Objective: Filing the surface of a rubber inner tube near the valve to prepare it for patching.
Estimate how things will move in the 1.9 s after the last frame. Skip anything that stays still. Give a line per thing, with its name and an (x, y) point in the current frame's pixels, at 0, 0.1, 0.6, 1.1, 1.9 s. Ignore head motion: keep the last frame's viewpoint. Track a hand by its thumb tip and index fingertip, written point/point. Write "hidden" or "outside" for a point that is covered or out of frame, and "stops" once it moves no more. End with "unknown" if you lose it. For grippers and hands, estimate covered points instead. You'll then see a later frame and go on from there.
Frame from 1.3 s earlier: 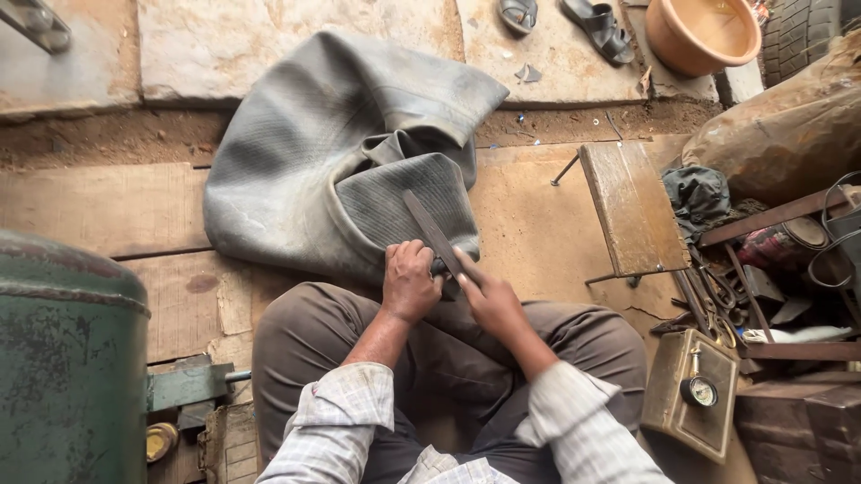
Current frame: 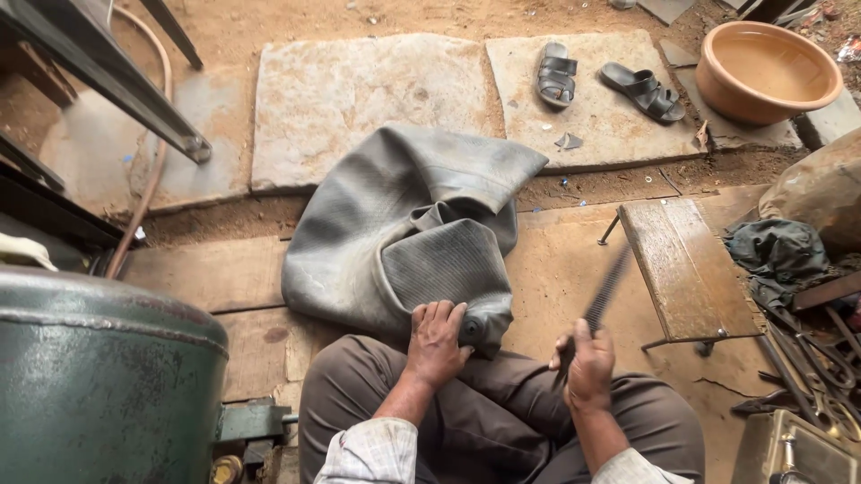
flat metal file: (592, 316) (613, 315) (528, 314) (528, 341) (532, 340)
grey rubber inner tube: (406, 239) (406, 239) (409, 223) (406, 237) (405, 218)
left hand: (469, 349)/(463, 304) (465, 350)/(460, 304) (450, 343)/(436, 323) (437, 310)/(443, 327) (389, 273)/(404, 273)
right hand: (574, 321)/(564, 325) (578, 323)/(568, 329) (513, 340)/(506, 346) (524, 339)/(514, 352) (528, 338)/(520, 351)

